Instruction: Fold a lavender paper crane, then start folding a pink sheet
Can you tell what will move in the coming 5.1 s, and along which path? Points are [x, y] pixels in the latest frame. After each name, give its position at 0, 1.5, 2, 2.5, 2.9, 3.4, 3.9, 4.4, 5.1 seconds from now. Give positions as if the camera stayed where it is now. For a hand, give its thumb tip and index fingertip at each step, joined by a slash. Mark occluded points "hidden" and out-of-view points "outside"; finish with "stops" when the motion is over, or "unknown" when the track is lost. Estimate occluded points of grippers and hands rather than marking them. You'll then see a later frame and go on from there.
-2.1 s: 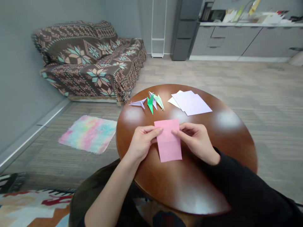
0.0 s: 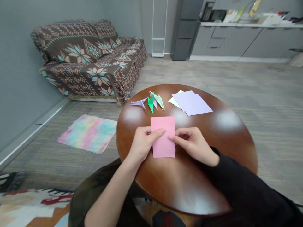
pink origami paper: [163, 137] [165, 165] [166, 161] [163, 139] [166, 128] [164, 137] [163, 141] [167, 144] [167, 139]
left hand: [166, 131]/[165, 135] [166, 158]/[156, 158] [166, 157]/[153, 157] [164, 138]/[158, 144] [165, 128]/[165, 131] [159, 124]/[159, 127] [157, 123]/[155, 124] [161, 125]/[159, 127] [163, 128]/[162, 134]
right hand: [169, 137]/[171, 144] [169, 153]/[169, 157] [176, 147]/[175, 150] [185, 122]/[183, 127] [168, 132]/[167, 135] [163, 140]/[160, 137] [166, 133]/[165, 137] [173, 126]/[174, 130] [169, 134]/[171, 137]

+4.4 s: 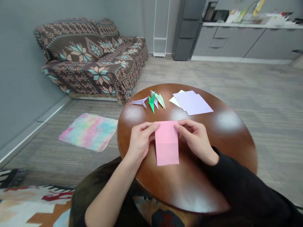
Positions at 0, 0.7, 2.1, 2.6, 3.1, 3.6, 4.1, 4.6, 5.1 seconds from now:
pink origami paper: [167, 143] [167, 138] [167, 134] [169, 130] [169, 132] [172, 129] [171, 132] [168, 136] [171, 137]
left hand: [161, 123]/[160, 126] [164, 127]/[163, 132] [168, 129]/[167, 130] [167, 130]/[167, 132] [168, 132]/[167, 135] [168, 132]/[169, 134] [164, 132]/[164, 131] [162, 129]/[163, 130] [169, 133]/[169, 135]
right hand: [174, 125]/[174, 129] [169, 133]/[171, 136] [170, 132]/[169, 137] [172, 129]/[171, 133] [164, 140]/[164, 140] [166, 136]/[166, 136] [164, 139]/[164, 137] [162, 141]/[163, 142] [163, 141]/[164, 140]

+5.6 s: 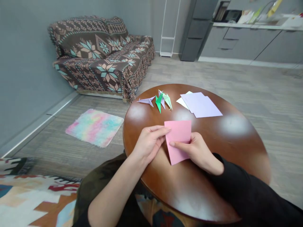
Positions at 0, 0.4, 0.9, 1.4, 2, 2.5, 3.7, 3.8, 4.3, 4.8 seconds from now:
pink origami paper: [179, 142] [177, 143] [182, 140] [179, 144] [180, 143] [178, 146] [179, 146] [181, 148] [177, 145] [174, 143]
left hand: [173, 128]/[171, 129] [168, 123]/[165, 126] [175, 133]/[173, 131] [164, 118]/[165, 120] [175, 134]/[171, 139] [172, 130]/[171, 131] [171, 131]/[169, 126] [173, 133]/[173, 128] [164, 123]/[164, 117] [178, 128]/[187, 128]
right hand: [170, 143]/[175, 147] [169, 146]/[176, 150] [172, 140]/[171, 139] [170, 145]/[174, 146] [178, 133]/[179, 140] [177, 138]/[181, 145] [184, 130]/[183, 130] [181, 135]/[180, 137] [181, 136]/[184, 143] [182, 135]/[181, 139]

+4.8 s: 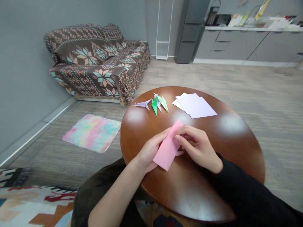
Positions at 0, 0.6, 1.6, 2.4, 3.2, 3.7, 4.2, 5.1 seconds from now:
pink origami paper: [169, 146] [172, 147] [176, 128] [182, 126] [185, 134] [186, 122] [185, 123] [188, 136]
left hand: [172, 130]/[182, 130] [167, 135]/[182, 132] [185, 121]/[178, 110] [174, 134]/[176, 121] [165, 127]/[173, 126] [172, 125]/[167, 128] [164, 117]/[163, 109] [182, 130]/[185, 134]
right hand: [176, 137]/[176, 141] [183, 129]/[177, 124] [176, 134]/[180, 117] [192, 124]/[188, 121] [207, 118]/[195, 127] [199, 120]/[199, 120] [199, 120]/[199, 122] [194, 134]/[191, 138]

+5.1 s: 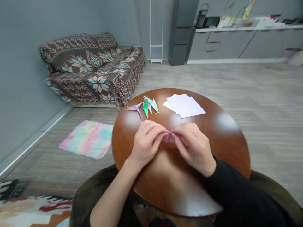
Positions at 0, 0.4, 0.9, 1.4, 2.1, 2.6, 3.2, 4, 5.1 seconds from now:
pink origami paper: [169, 137] [168, 135] [168, 137] [169, 136] [169, 138] [169, 139] [170, 142] [171, 140] [175, 142]
right hand: [175, 134]/[171, 138] [175, 134]/[172, 138] [174, 135]/[172, 139] [175, 135]/[172, 139] [174, 136]/[173, 141] [174, 135]/[174, 140] [173, 138]/[173, 141] [173, 133]/[173, 135] [178, 130]/[178, 131]

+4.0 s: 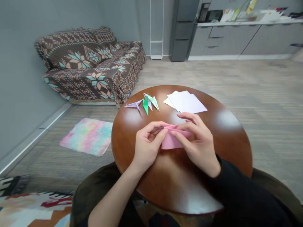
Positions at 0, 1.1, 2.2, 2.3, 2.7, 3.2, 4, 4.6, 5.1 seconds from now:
pink origami paper: [172, 138] [176, 140] [175, 139] [175, 140] [175, 143] [174, 138] [182, 142] [181, 145] [180, 143]
left hand: [169, 129]/[169, 127] [166, 130]/[165, 131] [165, 132]/[165, 132] [165, 133]/[165, 134] [169, 135]/[167, 137] [165, 133]/[164, 135] [178, 147]/[175, 146] [178, 144]/[175, 146] [178, 143]/[176, 144]
right hand: [174, 130]/[174, 133] [179, 128]/[180, 128] [180, 128]/[182, 129] [180, 128]/[182, 128] [177, 130]/[178, 131] [176, 130]/[179, 131] [181, 135]/[180, 125] [183, 130]/[185, 124] [184, 132]/[186, 127]

